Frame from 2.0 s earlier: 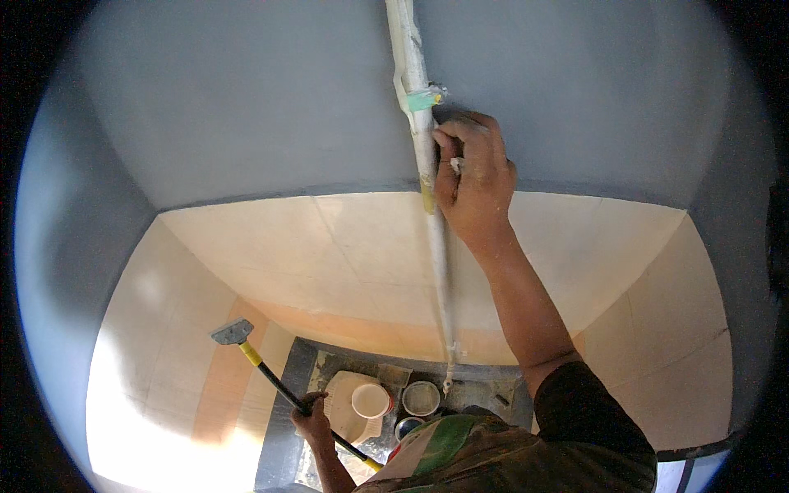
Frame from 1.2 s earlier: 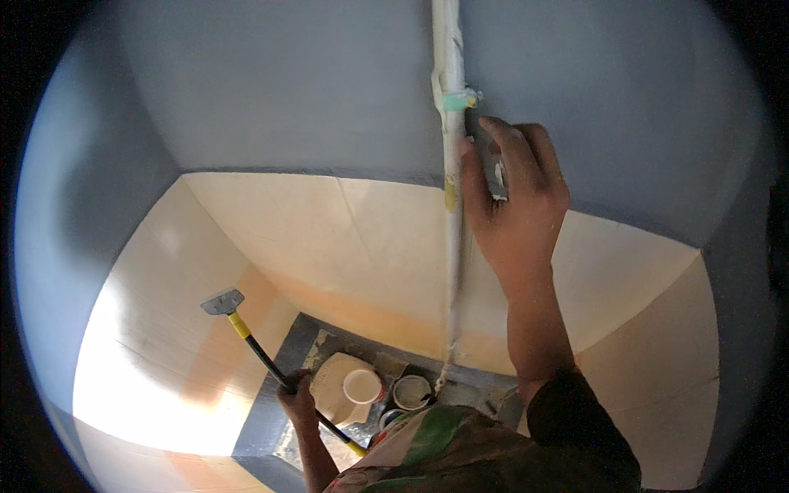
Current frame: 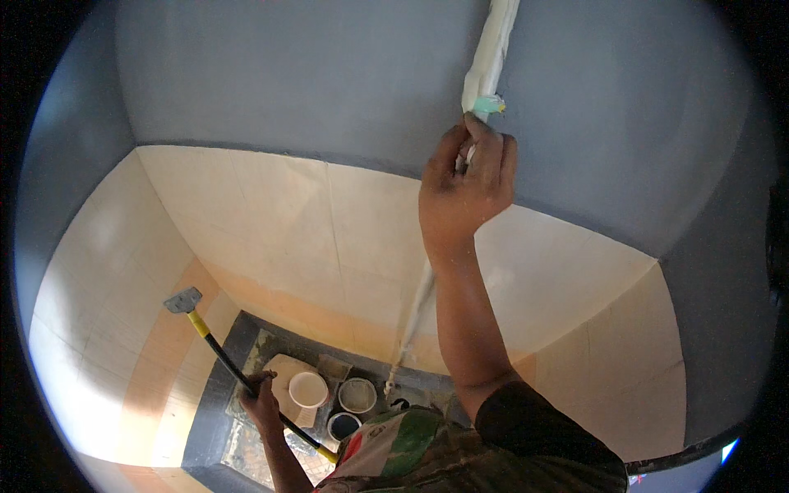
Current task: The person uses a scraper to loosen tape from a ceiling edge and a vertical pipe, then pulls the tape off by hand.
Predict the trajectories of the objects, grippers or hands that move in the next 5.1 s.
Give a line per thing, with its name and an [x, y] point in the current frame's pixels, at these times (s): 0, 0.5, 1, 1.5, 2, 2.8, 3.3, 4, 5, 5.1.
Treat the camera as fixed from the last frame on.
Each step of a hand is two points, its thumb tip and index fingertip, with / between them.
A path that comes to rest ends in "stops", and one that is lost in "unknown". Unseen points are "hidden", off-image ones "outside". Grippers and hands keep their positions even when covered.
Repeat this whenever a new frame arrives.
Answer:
long-handled scraper with black and yellow handle: [229, 365] [230, 358] [246, 367] [403, 414] [312, 476] [288, 443] [488, 416] [552, 378] [561, 353] [565, 357]
long strip of masking tape: [477, 62] [453, 33] [443, 68] [443, 68] [443, 68] [443, 68] [443, 68] [471, 101] [498, 104] [511, 107]
small crumpled wad of tape: [467, 157] [462, 287] [449, 391] hidden hidden hidden hidden hidden hidden hidden
left hand: [267, 380]/[266, 377] [271, 382]/[271, 380] [324, 394]/[315, 384] [426, 452]/[418, 446] [357, 476]/[350, 480] [331, 438]/[340, 448] [460, 477]/[466, 446] [558, 313]/[549, 291] [538, 299]/[531, 289] [539, 304]/[534, 295]
right hand: [460, 130]/[467, 119] [421, 130]/[427, 112] [418, 384]/[422, 362] [444, 430]/[419, 430] outside [471, 472]/[478, 454] [455, 462]/[464, 437] [552, 443]/[554, 432] [559, 420]/[556, 411] [563, 421]/[558, 411]

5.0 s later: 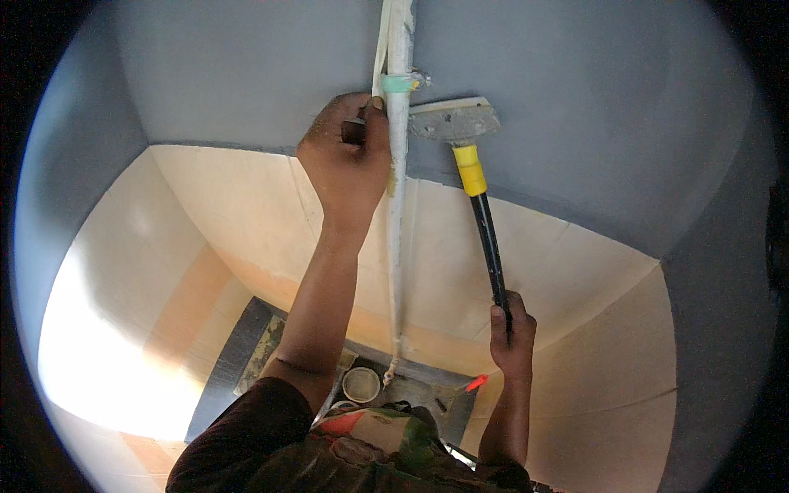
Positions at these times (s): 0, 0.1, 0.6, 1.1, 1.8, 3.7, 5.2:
long-handled scraper with black and yellow handle: [487, 230] [490, 234] [499, 236] [491, 224] [568, 266] [553, 295] [481, 215]
long strip of masking tape: [381, 43] [386, 42] [392, 40] [391, 47] [394, 55] [382, 48] [382, 48]
short curled piece of masking tape: hidden hidden [350, 141] [358, 143] [351, 171] [348, 126] [349, 175]
left hand: [377, 107]/[375, 106] [375, 108]/[374, 106] [374, 108]/[373, 107] [372, 105]/[371, 106] [374, 132]/[372, 116] [326, 92]/[337, 127] [400, 169]/[380, 157]
right hand: [496, 303]/[497, 300] [499, 303]/[499, 300] [505, 307]/[505, 305] [500, 299]/[500, 295] [543, 332]/[540, 329] [521, 355]/[517, 352] [445, 294]/[453, 296]

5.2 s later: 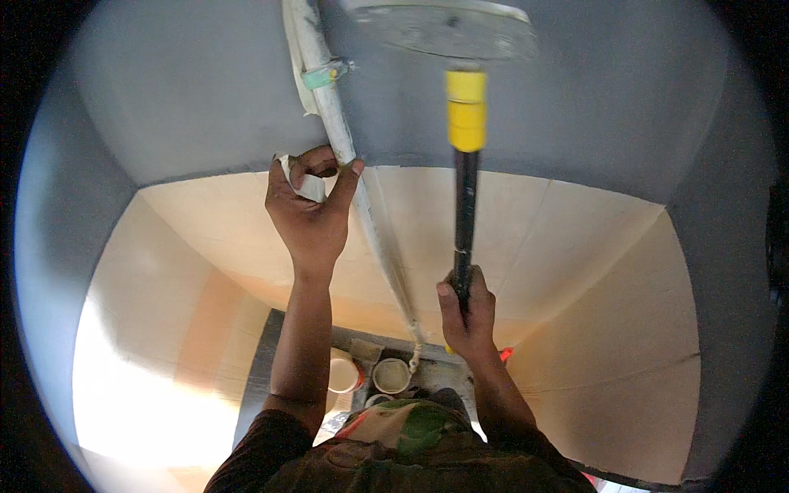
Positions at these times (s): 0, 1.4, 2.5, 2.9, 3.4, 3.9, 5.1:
long-handled scraper with black and yellow handle: [466, 191] [398, 128] [455, 128] [461, 117] [433, 171] [459, 131] [468, 157]
long strip of masking tape: [293, 55] [293, 55] [288, 32] [280, 37] [345, 34] [332, 23] [229, 33]
short curled piece of masking tape: [306, 184] [285, 171] [266, 118] [277, 120] [322, 119] [320, 104] [305, 182]
left hand: [358, 164]/[334, 156] [315, 167]/[298, 161] [310, 99]/[289, 106] [306, 101]/[285, 106] [347, 102]/[337, 108] [349, 91]/[324, 91] [339, 159]/[312, 150]
right hand: [442, 284]/[451, 284] [368, 234]/[381, 229] [376, 232]/[390, 226] [380, 231]/[392, 227] [384, 240]/[413, 224] [392, 227]/[408, 223] [393, 236]/[408, 226]

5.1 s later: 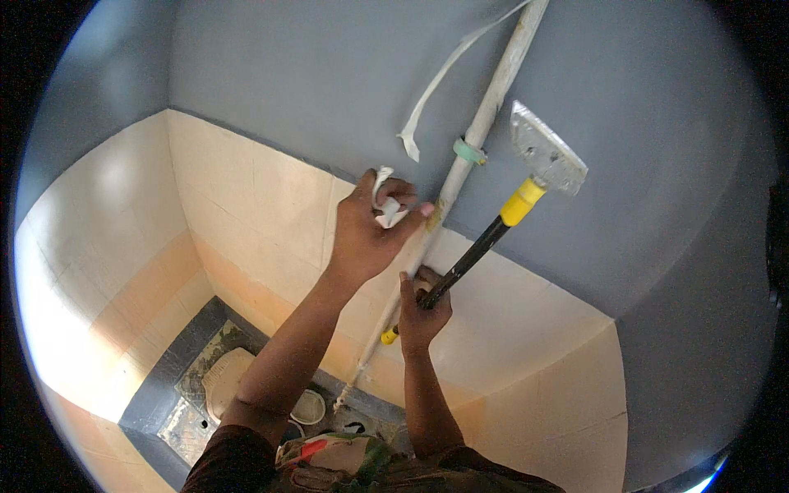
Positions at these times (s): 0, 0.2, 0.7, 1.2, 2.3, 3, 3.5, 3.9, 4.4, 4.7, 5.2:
long-handled scraper with black and yellow handle: [486, 240] [527, 253] [507, 320] [466, 353] [472, 338] [482, 339] [480, 334] [452, 311] [457, 329] [432, 335] [438, 435]
short curled piece of masking tape: [387, 207] [414, 202] [399, 171] [395, 164] [361, 142] [358, 179] [352, 188] [341, 230] hidden hidden hidden
left hand: [425, 205]/[404, 187] [454, 217]/[428, 195] [428, 173]/[407, 165] [421, 168]/[404, 150] [378, 141]/[368, 136] [371, 170]/[370, 155] [359, 179]/[361, 167] [355, 232]/[351, 224] [406, 334]/[405, 345] [409, 331]/[403, 336] [381, 361]/[371, 361]
right hand: [405, 277]/[420, 274] [429, 290]/[441, 285] [432, 339]/[439, 335] [419, 358]/[428, 351] [418, 352]/[425, 346] [424, 350]/[430, 345] [424, 351]/[428, 348] [419, 341]/[418, 340] [436, 364]/[433, 361] [427, 381]/[422, 382] [427, 452]/[425, 462]

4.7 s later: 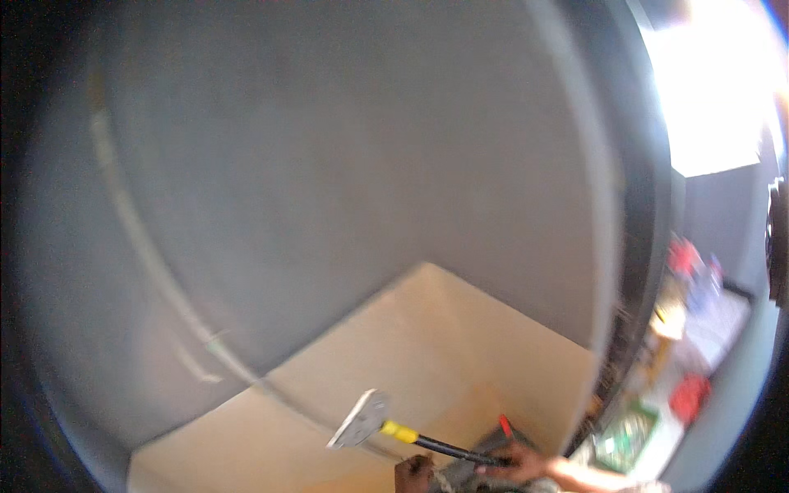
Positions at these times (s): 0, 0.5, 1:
long-handled scraper with black and yellow handle: [441, 447] [545, 473] [639, 476]
left hand: [428, 458]/[430, 464] [450, 475]/[445, 481] outside
right hand: [481, 475]/[482, 474] [554, 491]/[565, 491] [635, 476]/[635, 476]

